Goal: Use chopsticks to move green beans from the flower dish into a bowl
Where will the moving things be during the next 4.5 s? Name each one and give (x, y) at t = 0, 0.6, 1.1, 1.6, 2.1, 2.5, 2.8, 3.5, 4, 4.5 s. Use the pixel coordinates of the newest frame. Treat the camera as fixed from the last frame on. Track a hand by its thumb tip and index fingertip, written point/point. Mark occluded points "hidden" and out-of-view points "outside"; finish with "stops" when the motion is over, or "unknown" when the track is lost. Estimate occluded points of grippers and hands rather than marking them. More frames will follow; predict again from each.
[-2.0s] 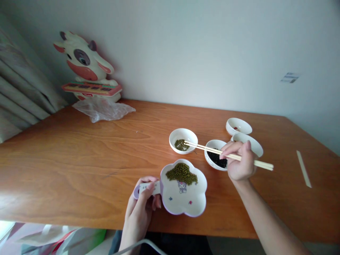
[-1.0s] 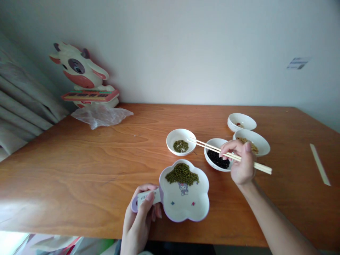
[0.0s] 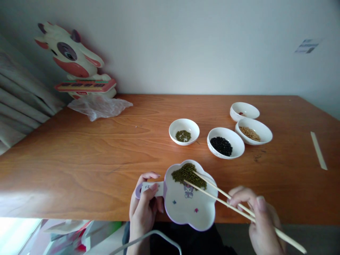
pair of wooden chopsticks: (239, 207) (234, 193) (231, 185) (232, 185) (243, 165) (230, 155) (249, 182) (251, 218) (238, 204) (241, 211)
right hand: (265, 203)/(234, 210) (250, 182)/(230, 193) (250, 173)/(231, 188) (256, 174)/(239, 190) (273, 158)/(247, 168) (251, 143)/(225, 153) (279, 173)/(242, 178) (296, 222)/(250, 224) (256, 197)/(230, 205) (298, 225)/(234, 208)

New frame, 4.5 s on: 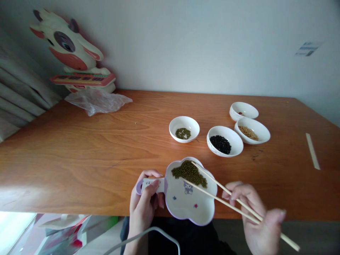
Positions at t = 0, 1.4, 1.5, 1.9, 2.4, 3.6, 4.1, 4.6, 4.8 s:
pair of wooden chopsticks: (239, 206) (235, 189) (237, 188) (244, 163) (239, 128) (232, 148) (229, 159) (219, 173) (220, 170)
right hand: (293, 218)/(232, 203) (257, 181)/(243, 192) (258, 181)/(244, 192) (269, 156)/(250, 166) (253, 112)/(234, 129) (246, 125)/(232, 149) (232, 154)/(229, 164) (219, 179)/(216, 183) (222, 168)/(216, 173)

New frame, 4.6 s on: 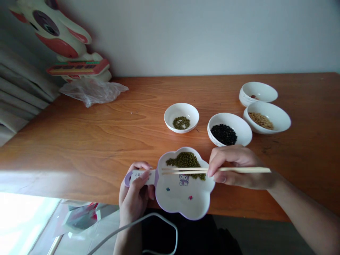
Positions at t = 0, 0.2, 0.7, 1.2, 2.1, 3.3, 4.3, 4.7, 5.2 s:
pair of wooden chopsticks: (215, 170) (216, 166) (235, 174) (247, 169) (246, 163) (239, 162) (245, 214) (238, 210) (231, 191)
purple and white flower-shaped dish with handle: (184, 183) (184, 183) (185, 183) (185, 184) (186, 183) (186, 176) stops
left hand: (148, 172)/(147, 169) (148, 171)/(148, 169) (147, 172)/(148, 170) (147, 172)/(148, 170) (146, 176)/(147, 173) (148, 174)/(150, 174) (150, 173)/(154, 175) stops
right hand: (214, 176)/(211, 180) (218, 164)/(211, 169) (234, 168)/(224, 178) (254, 160)/(238, 172) (256, 150)/(238, 166) (251, 148)/(232, 167) outside/(255, 225) (252, 209)/(232, 207) (247, 186)/(222, 189)

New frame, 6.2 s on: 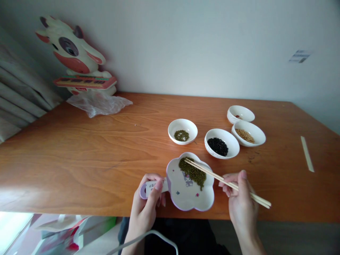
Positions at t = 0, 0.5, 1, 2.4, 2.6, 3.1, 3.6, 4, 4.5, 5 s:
pair of wooden chopsticks: (226, 182) (231, 182) (235, 154) (221, 165) (222, 165) (222, 164) (226, 169) (234, 208) (223, 196) (226, 193)
right hand: (243, 174)/(226, 183) (251, 174)/(237, 185) (255, 147)/(233, 155) (233, 159)/(216, 165) (235, 158)/(216, 164) (235, 158)/(216, 164) (244, 165)/(223, 170) (284, 220)/(234, 209) (237, 194)/(218, 196) (238, 187)/(221, 191)

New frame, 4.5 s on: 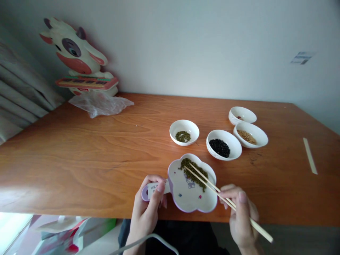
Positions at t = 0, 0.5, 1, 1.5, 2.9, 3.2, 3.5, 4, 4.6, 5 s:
pair of wooden chopsticks: (225, 199) (229, 196) (232, 189) (243, 180) (235, 135) (235, 136) (233, 136) stops
right hand: (240, 196)/(221, 198) (241, 190)/(223, 194) (251, 184)/(232, 191) (269, 176)/(250, 185) (249, 124)/(234, 136) (249, 124)/(234, 137) (247, 124)/(233, 136) (247, 124)/(232, 136) stops

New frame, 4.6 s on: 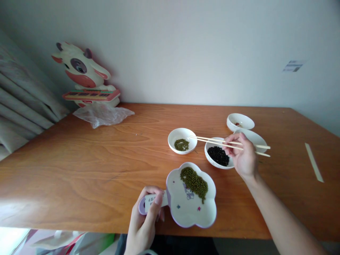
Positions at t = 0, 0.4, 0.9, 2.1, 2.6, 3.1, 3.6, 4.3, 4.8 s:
pair of wooden chopsticks: (230, 145) (228, 143) (232, 138) (229, 137) (230, 140) (224, 144) (218, 145) (237, 165) (229, 166)
right hand: (241, 133)/(228, 143) (241, 132)/(228, 142) (253, 130)/(232, 141) (229, 141)/(229, 135) (238, 136)/(237, 137) (245, 133)/(234, 138) (243, 136)/(226, 134) (259, 152)/(219, 161) (247, 150)/(216, 169)

